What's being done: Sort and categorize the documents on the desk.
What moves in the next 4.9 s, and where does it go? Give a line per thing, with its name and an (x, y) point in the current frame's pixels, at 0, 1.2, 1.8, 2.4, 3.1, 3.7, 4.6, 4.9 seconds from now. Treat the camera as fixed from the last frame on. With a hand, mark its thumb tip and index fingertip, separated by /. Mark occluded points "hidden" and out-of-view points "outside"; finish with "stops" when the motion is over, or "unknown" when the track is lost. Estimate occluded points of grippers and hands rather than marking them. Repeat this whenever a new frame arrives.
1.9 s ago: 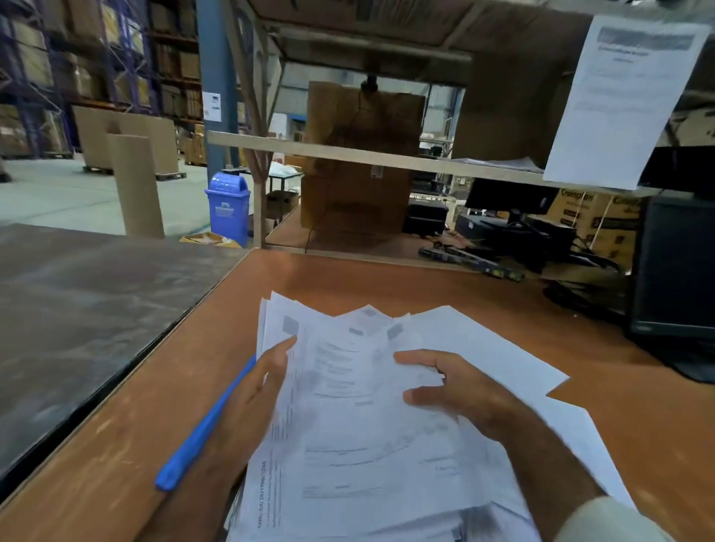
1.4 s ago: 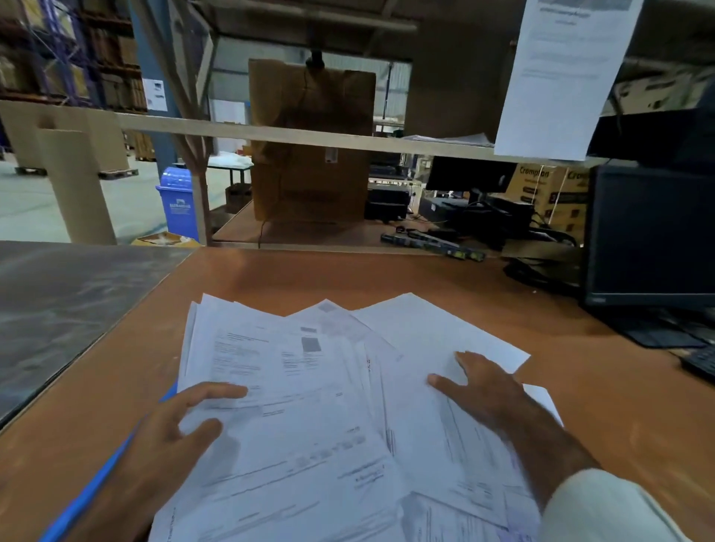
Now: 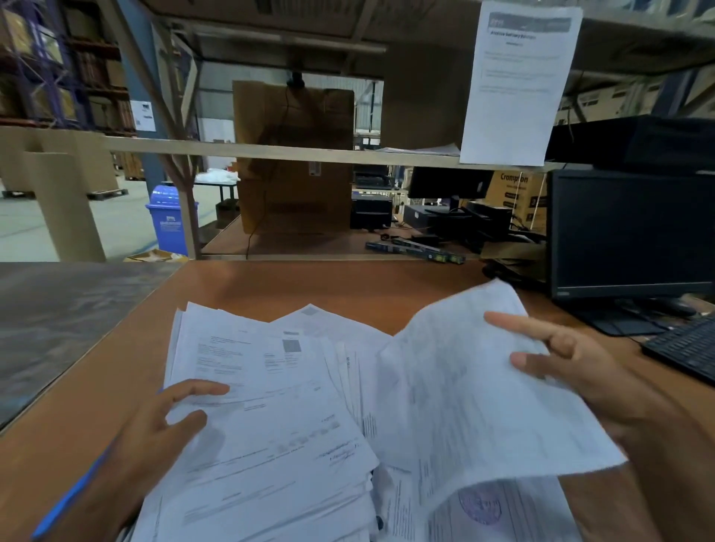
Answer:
stack of white printed documents: (263, 436) (256, 461) (247, 430) (255, 442) (255, 443) (261, 459) (258, 438) (259, 441)
white sheet with printed tables: (492, 391) (290, 415) (241, 404) (250, 423) (251, 416) hidden hidden hidden
white sheet with barcode and QR code: hidden (396, 363) (414, 388) (436, 416) (404, 377) (261, 404) (260, 408) (259, 411)
white invoice sheet with QR code: hidden hidden hidden hidden hidden (473, 417) (472, 455) (488, 444)
left hand: (204, 417)/(227, 392) (194, 373)/(191, 339) (191, 401)/(206, 374) (202, 413)/(223, 391) (197, 417)/(223, 381) (197, 375)/(210, 354) (203, 410)/(227, 393) (201, 410)/(225, 389)
right hand: (509, 363)/(485, 322) (338, 402)/(318, 369) (417, 425)/(451, 429) (461, 398)/(463, 364) (423, 355)/(411, 330) (309, 409)/(306, 359) (468, 381)/(447, 364) (497, 385)/(480, 375)

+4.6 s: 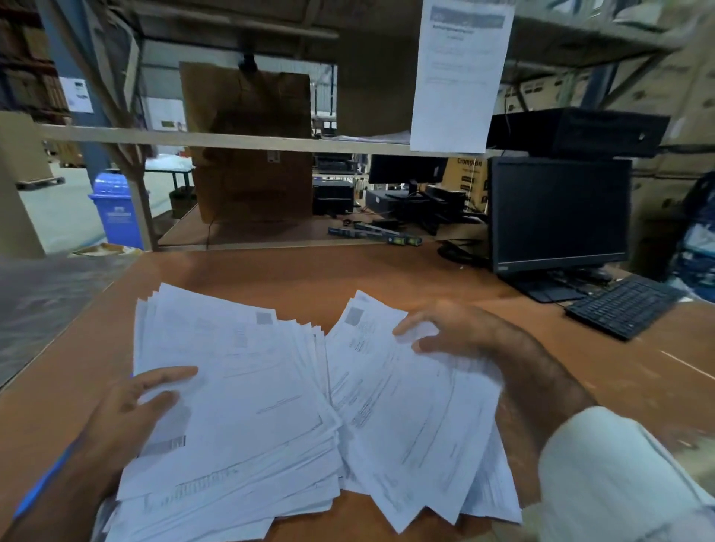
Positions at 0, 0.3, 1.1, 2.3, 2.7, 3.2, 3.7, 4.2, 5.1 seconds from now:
stack of white printed documents: (229, 413) (230, 416) (233, 421) (230, 418) (236, 416) (237, 427) (240, 413) stops
white invoice sheet with QR code: (419, 408) (434, 399) (329, 346) (237, 401) (241, 398) hidden hidden hidden hidden
white sheet with printed tables: hidden hidden (453, 394) (419, 390) (388, 264) (230, 386) (232, 391) (228, 389) (216, 396)
white sheet with purple stamps: (492, 481) (492, 481) (492, 481) (492, 481) (492, 481) (492, 481) (427, 417) (414, 412) (433, 387)
left hand: (174, 393)/(196, 375) (172, 392)/(194, 372) (181, 382)/(194, 363) (181, 397)/(198, 370) (178, 398)/(197, 366) (178, 359)/(175, 330) (163, 400)/(192, 382) (172, 373)/(195, 374) (147, 347)/(193, 361)
right hand: (416, 347)/(399, 334) (442, 350)/(428, 342) (354, 347)/(351, 323) (444, 353)/(427, 321) (416, 305)/(409, 281) (285, 380)/(273, 341) (378, 394)/(400, 362) (371, 411)/(373, 361) (443, 353)/(438, 344)

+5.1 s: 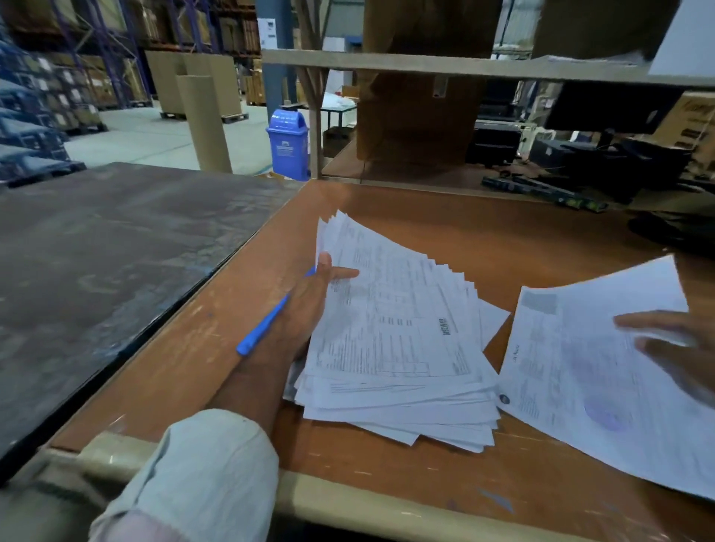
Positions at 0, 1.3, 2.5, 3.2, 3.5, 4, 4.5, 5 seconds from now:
stack of white printed documents: (397, 335) (390, 330) (344, 308) (369, 323) (369, 321) (376, 304) (372, 312) (377, 324)
white sheet with purple stamps: (609, 374) (426, 286) (362, 286) (398, 301) (400, 300) (404, 286) (402, 290) (406, 302)
white sheet with barcode and QR code: hidden hidden (561, 352) (588, 374) (578, 348) (618, 375) (574, 380) (573, 369)
left hand: (333, 252)/(361, 274) (352, 301)/(364, 279) (302, 293)/(319, 276) (330, 299)/(347, 290) (335, 297)/(352, 282) (333, 284)/(350, 269) (331, 285)/(348, 268) (336, 296)/(352, 285)
right hand: (634, 341)/(626, 329) (451, 280)/(474, 260) (579, 375)/(554, 336) (637, 360)/(632, 344) (629, 348)/(660, 394) (554, 360)/(574, 364) (574, 389)/(546, 353) (605, 365)/(634, 331)

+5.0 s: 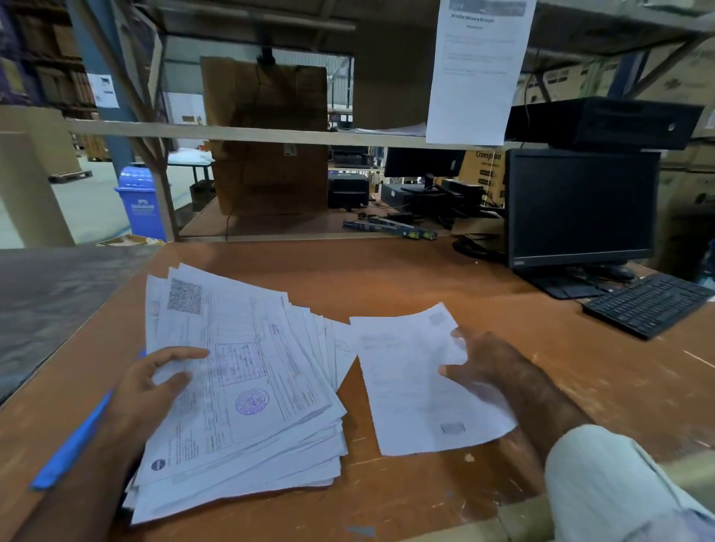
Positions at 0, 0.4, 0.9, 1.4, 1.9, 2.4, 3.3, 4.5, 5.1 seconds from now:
stack of white printed documents: (240, 391) (246, 387) (245, 407) (231, 380) (221, 388) (244, 389) (242, 381) (283, 405) (287, 398)
white sheet with barcode and QR code: (422, 380) (413, 288) (254, 367) (230, 351) (217, 360) (242, 351) (226, 349) hidden hidden
white invoice sheet with QR code: (344, 346) (353, 350) (363, 355) (374, 360) (444, 377) (452, 387) (440, 385) (302, 378) (284, 388)
left hand: (188, 373)/(206, 357) (185, 378)/(205, 354) (170, 340)/(192, 322) (170, 370)/(184, 345) (157, 378)/(178, 353) (196, 367)/(210, 346) (187, 372)/(207, 351) (239, 355)/(236, 330) (224, 383)/(245, 362)
right hand: (440, 369)/(456, 336) (452, 274)/(429, 248) (296, 348)/(282, 321) (371, 364)/(391, 337) (441, 364)/(448, 353) (425, 363)/(452, 357) (461, 349)/(453, 337) (335, 342)/(331, 325) (351, 328)/(353, 339)

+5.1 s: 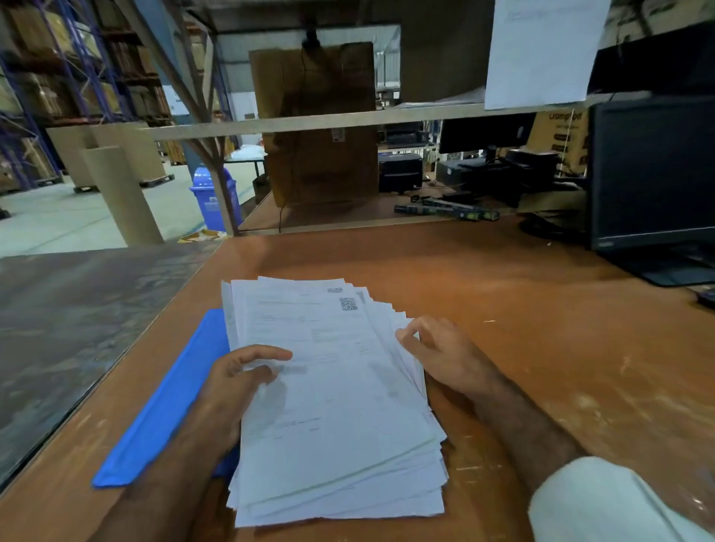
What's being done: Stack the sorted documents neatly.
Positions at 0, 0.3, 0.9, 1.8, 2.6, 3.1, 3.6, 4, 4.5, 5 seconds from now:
stack of white printed documents: (333, 397) (347, 366) (459, 251) (493, 180) (483, 260) (480, 260) (478, 273) (487, 280) (490, 286) (496, 288)
white invoice sheet with QR code: (330, 386) (347, 354) (455, 251) (490, 208) (482, 270) (479, 269) (477, 279) (487, 286) (490, 290) (496, 292)
left hand: (272, 378)/(290, 359) (289, 355)/(299, 338) (382, 253)/(419, 226) (415, 206)/(452, 177) (435, 304)/(463, 286) (432, 295)/(457, 276) (433, 294)/(463, 283) (432, 296)/(468, 282) (442, 289)/(472, 278) (444, 272)/(477, 263)
right hand: (398, 325)/(402, 336) (416, 330)/(408, 314) (531, 252)/(513, 236) (554, 204)/(560, 198) (527, 296)/(510, 281) (522, 297)/(502, 277) (523, 309)/(507, 293) (498, 207)/(524, 123) (439, 206)/(407, 154) (444, 216)/(447, 157)

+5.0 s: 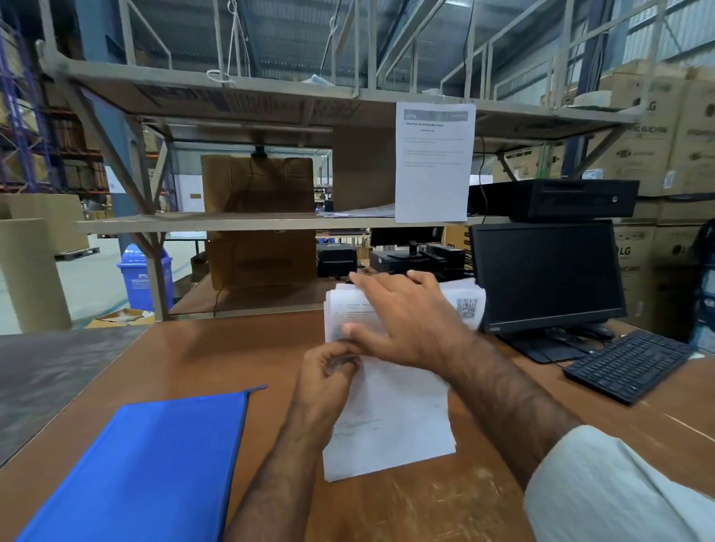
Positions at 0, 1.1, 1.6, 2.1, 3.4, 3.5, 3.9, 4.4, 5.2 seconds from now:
stack of white printed documents: (393, 374) (397, 334) (388, 350) (379, 351) (386, 365) (386, 365) (385, 366) (389, 366) (386, 344)
white invoice sheet with QR code: (393, 378) (397, 337) (388, 353) (379, 354) (386, 367) (386, 367) (385, 368) (388, 368) (386, 346)
left hand: (356, 361)/(378, 354) (345, 369)/(377, 342) (348, 389)/(377, 367) (347, 373)/(362, 351) (354, 374)/(376, 362) (355, 373)/(376, 363) (356, 375)/(372, 362) (356, 372)/(373, 356) (346, 360)/(375, 342)
right hand: (348, 317)/(352, 271) (452, 374)/(426, 349) (433, 392)/(407, 383) (431, 413)/(416, 412) (365, 315)/(358, 256) (361, 313)/(354, 260) (421, 301)/(416, 250) (359, 331)/(355, 256) (427, 357)/(429, 325)

